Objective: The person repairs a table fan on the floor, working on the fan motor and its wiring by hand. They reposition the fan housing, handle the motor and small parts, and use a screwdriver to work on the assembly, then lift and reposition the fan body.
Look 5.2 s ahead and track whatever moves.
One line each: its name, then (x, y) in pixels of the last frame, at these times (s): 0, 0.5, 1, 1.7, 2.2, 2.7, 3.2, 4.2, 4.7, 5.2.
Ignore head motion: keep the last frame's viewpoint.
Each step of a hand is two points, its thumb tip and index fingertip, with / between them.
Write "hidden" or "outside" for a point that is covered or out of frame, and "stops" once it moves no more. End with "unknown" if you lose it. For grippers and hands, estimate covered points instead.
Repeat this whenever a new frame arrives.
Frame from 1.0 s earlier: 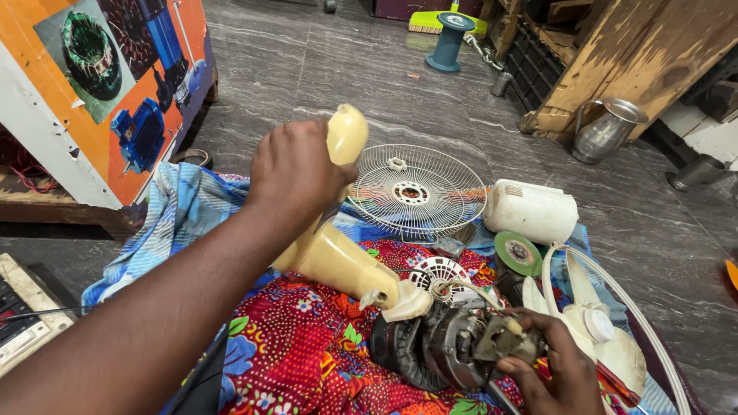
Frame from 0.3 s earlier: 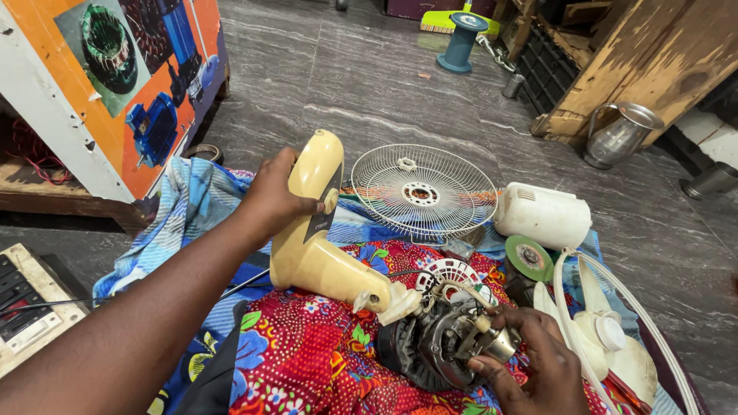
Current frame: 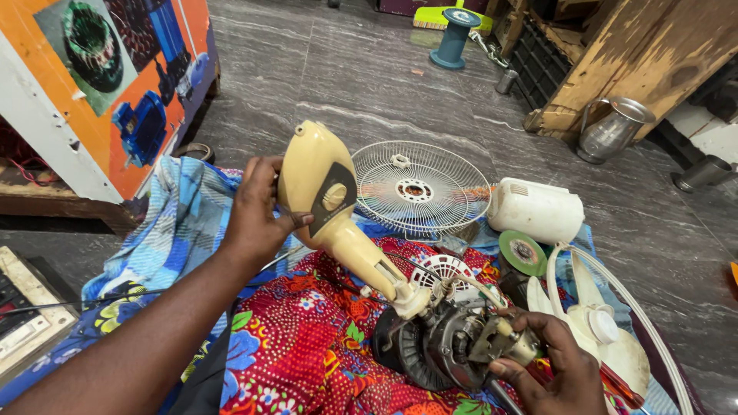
cream plastic fan body with dial: (327, 205) (322, 215) (373, 202) (289, 227) (265, 252) stops
black and metal fan motor: (450, 344) (444, 346) (462, 353) (425, 339) (433, 337) (417, 341) (423, 341) (406, 333) (410, 329) (412, 331)
left hand: (312, 219)/(293, 166) (334, 172)/(298, 148) (282, 235)/(279, 185) (287, 247)/(269, 188) (403, 317)/(405, 299) (398, 309)/(411, 283) (395, 311)/(411, 290) (391, 292)/(395, 291) (385, 290)/(382, 285) (385, 291)/(381, 287)
right hand: (490, 361)/(510, 326) (487, 367)/(509, 337) (509, 384)/(526, 353) (444, 359)/(454, 317) (437, 361)/(444, 299) (423, 362)/(430, 306) (429, 362)/(431, 301) (400, 338)/(388, 291) (400, 334)/(407, 290) (436, 289)/(432, 264)

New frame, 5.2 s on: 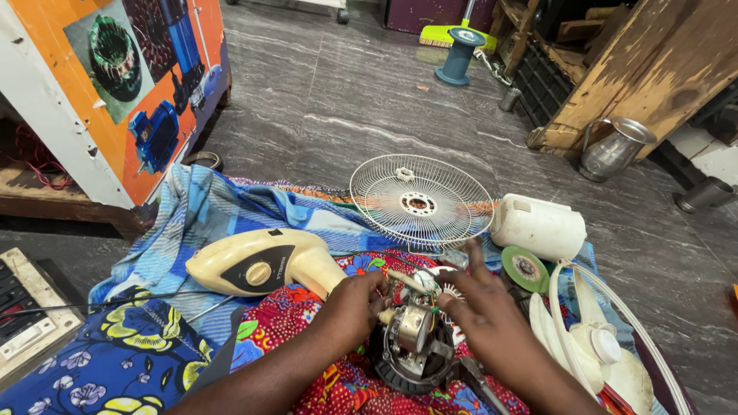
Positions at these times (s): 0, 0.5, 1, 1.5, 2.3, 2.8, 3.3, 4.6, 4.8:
left hand: (386, 302)/(382, 298) (390, 312)/(393, 293) (386, 315)/(394, 306) (382, 313)/(388, 312) (392, 303)/(391, 303) (396, 305)/(395, 304) (412, 294)/(410, 291) (360, 268)/(345, 230) (259, 240)/(222, 207)
right hand: (438, 302)/(434, 276) (411, 284)/(409, 278) (427, 283)/(434, 277) (417, 350)/(409, 297) (403, 313)/(407, 298) (408, 308)/(415, 294) (431, 290)/(432, 284) (429, 292)/(417, 295) (432, 297)/(416, 289)

